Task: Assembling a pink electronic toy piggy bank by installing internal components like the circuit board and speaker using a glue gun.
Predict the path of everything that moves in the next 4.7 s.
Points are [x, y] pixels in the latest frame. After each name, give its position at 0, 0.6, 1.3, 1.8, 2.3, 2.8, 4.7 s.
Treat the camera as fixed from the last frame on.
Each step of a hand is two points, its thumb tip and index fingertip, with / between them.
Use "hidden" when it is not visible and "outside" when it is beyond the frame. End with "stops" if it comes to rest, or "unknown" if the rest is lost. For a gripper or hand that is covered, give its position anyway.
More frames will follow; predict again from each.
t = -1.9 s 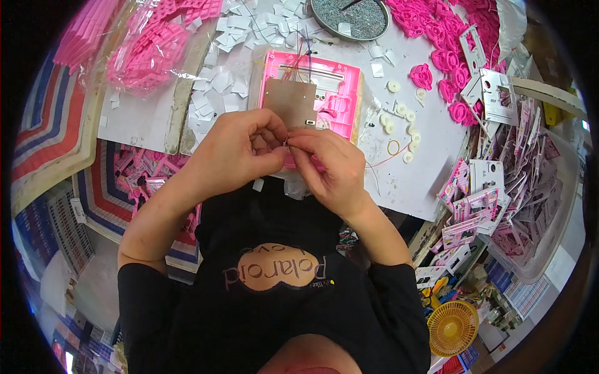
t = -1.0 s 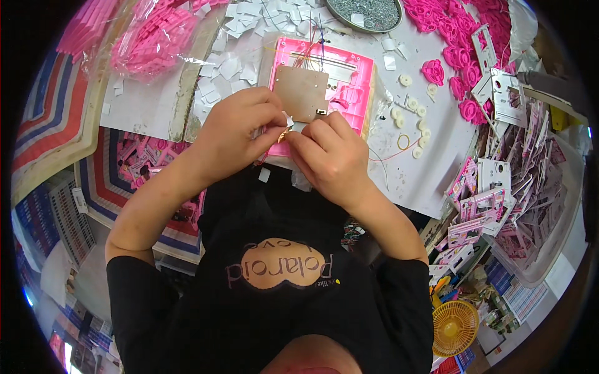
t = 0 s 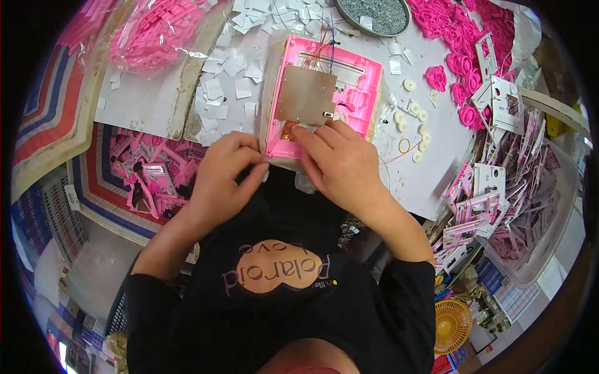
thin red wire with small component: [397, 157] [397, 157] [314, 125] [335, 152] [331, 158] [335, 156] [346, 162]
small black switch with wires: [333, 42] [333, 42] [333, 42] [333, 42] [333, 42] [333, 42] [297, 44]
left hand: [262, 164]/[254, 158] [272, 97]/[286, 109] [299, 134]/[304, 124] [286, 128]/[294, 116] [310, 181]/[330, 162] [305, 180]/[335, 162] [300, 52]/[295, 41]
right hand: [308, 151]/[295, 129] [313, 167]/[292, 139] [336, 133]/[338, 117] [347, 163]/[349, 156] [336, 168]/[340, 158] [342, 169]/[343, 154] [314, 35]/[320, 35]

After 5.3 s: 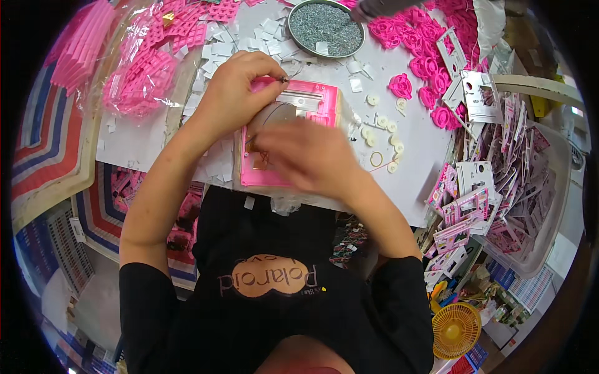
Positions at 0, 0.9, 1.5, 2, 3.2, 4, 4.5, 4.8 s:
small black switch with wires: [284, 79] [296, 89] hidden hidden hidden [291, 94] [292, 103] [288, 102]
left hand: [280, 85]/[279, 78] [289, 94]/[289, 89] [292, 110]/[293, 105] [292, 110]/[289, 101] [300, 99]/[303, 91] [283, 99]/[280, 94] [280, 107]/[281, 102] [277, 107]/[277, 101]
right hand: [283, 142]/[272, 126] [314, 99]/[319, 97] [310, 145]/[310, 140] [317, 132]/[318, 126] [315, 138]/[308, 126] [301, 104]/[307, 94] [318, 116]/[313, 88] [310, 105]/[303, 78]

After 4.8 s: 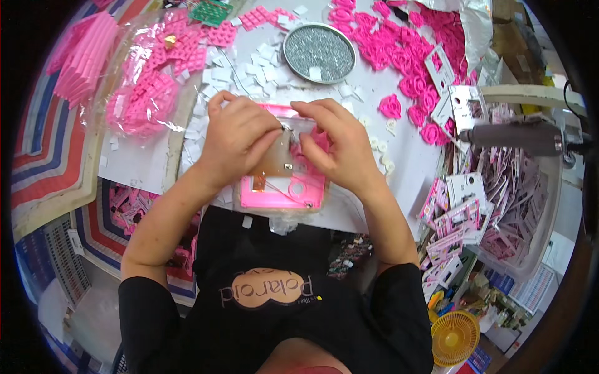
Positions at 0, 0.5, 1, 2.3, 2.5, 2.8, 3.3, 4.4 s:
small black switch with wires: [285, 127] [278, 128] [264, 117] [281, 135] [278, 137] [278, 136] [278, 139] [284, 138]
black plastic roller module: hidden hidden [295, 50] [283, 152] [281, 152] [282, 150] [278, 153] [271, 162]
left hand: [274, 132]/[274, 127] [267, 135]/[266, 129] [253, 125]/[252, 120] [264, 143]/[270, 135] [264, 145]/[266, 139] [264, 145]/[266, 139] [266, 142]/[264, 137] [273, 140]/[268, 135]
right hand: [305, 130]/[298, 104] outside [311, 68]/[315, 46] [299, 170]/[288, 139] [299, 169]/[288, 137] [299, 168]/[288, 136] [297, 166]/[284, 147] [296, 174]/[296, 151]

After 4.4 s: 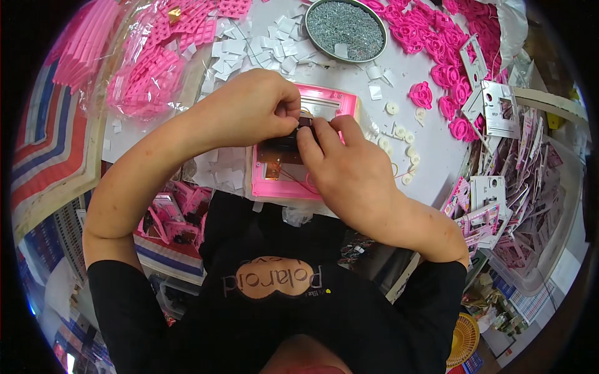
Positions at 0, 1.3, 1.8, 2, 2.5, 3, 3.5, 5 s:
black plastic roller module: [285, 149] [303, 138] [303, 138] [303, 138] [302, 139] [300, 144] [297, 145] [310, 101]
grey electric screwdriver: hidden [510, 86] [490, 193] [475, 213] [475, 173] [451, 173] [448, 199] hidden
left hand: [289, 123]/[284, 117] [354, 35]/[348, 30] [299, 183]/[284, 172] [301, 184]/[287, 173] [287, 164]/[283, 124] [290, 164]/[285, 132] [295, 165]/[288, 134] [289, 150]/[284, 96]
right hand: [313, 163]/[315, 138] [464, 70]/[454, 19] [407, 232]/[458, 140] [369, 260]/[415, 182] [370, 167]/[408, 103] [318, 148]/[346, 102] [307, 175]/[342, 123] [323, 86]/[340, 89]

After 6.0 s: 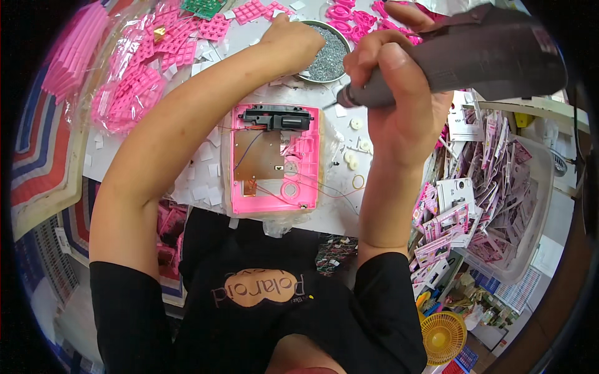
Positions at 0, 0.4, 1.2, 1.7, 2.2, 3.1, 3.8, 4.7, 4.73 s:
black plastic roller module: [276, 118] [276, 118] [276, 118] [276, 118] [294, 120] hidden hidden hidden hidden
grey electric screwdriver: [463, 61] [458, 75] [459, 167] [453, 168] [402, 101] [479, 76] stops
dark pink round plastic knob: [382, 105] [382, 105] [382, 105] [382, 105] [358, 124] [309, 165] [281, 174] [290, 172] [289, 171]
left hand: [303, 52]/[305, 56] [302, 54]/[301, 54] [289, 155]/[293, 147] [284, 147]/[287, 130] [277, 135]/[284, 116] [191, 247]/[198, 214] unknown
right hand: [404, 60]/[398, 15] [389, 61]/[396, 33] [410, 150]/[426, 87] [374, 143]/[398, 97] [305, 88]/[322, 82] [324, 149]/[325, 146] [301, 161]/[302, 153] stops

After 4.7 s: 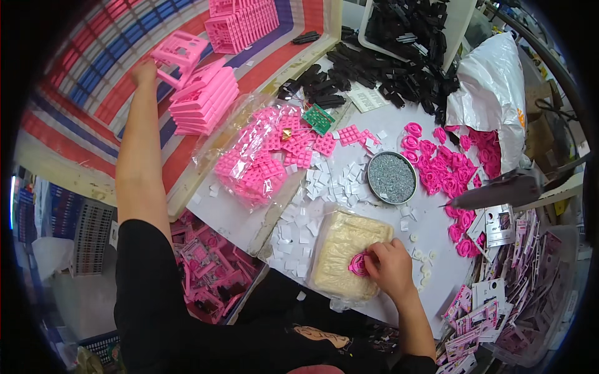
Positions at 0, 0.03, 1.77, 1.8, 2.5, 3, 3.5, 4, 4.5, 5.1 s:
pink front panel with keypad holes: [178, 56] [177, 53] [323, 220] [322, 221] [350, 229] [347, 231] [347, 234] [339, 240] [331, 242] [330, 237]
Hello Kitty printed card: hidden hidden [492, 206] [494, 206] [339, 242] [331, 238] [331, 245] [327, 249] [321, 252] [323, 247]
left hand: [154, 60]/[155, 62] [151, 55]/[153, 56] [298, 224]/[301, 203] [297, 225]/[300, 203] [322, 239]/[321, 213] [338, 250]/[296, 187] [340, 259]/[301, 191] [335, 261]/[302, 194] [287, 198]/[298, 192] [282, 183]/[303, 189]
right hand: [368, 258]/[372, 254] [368, 257]/[371, 253] [492, 224]/[496, 215] [496, 224]/[499, 217] [371, 260]/[392, 230] [342, 274]/[357, 242] [339, 280]/[359, 242] [334, 288]/[350, 249] [341, 294]/[347, 246] [340, 290]/[350, 252]

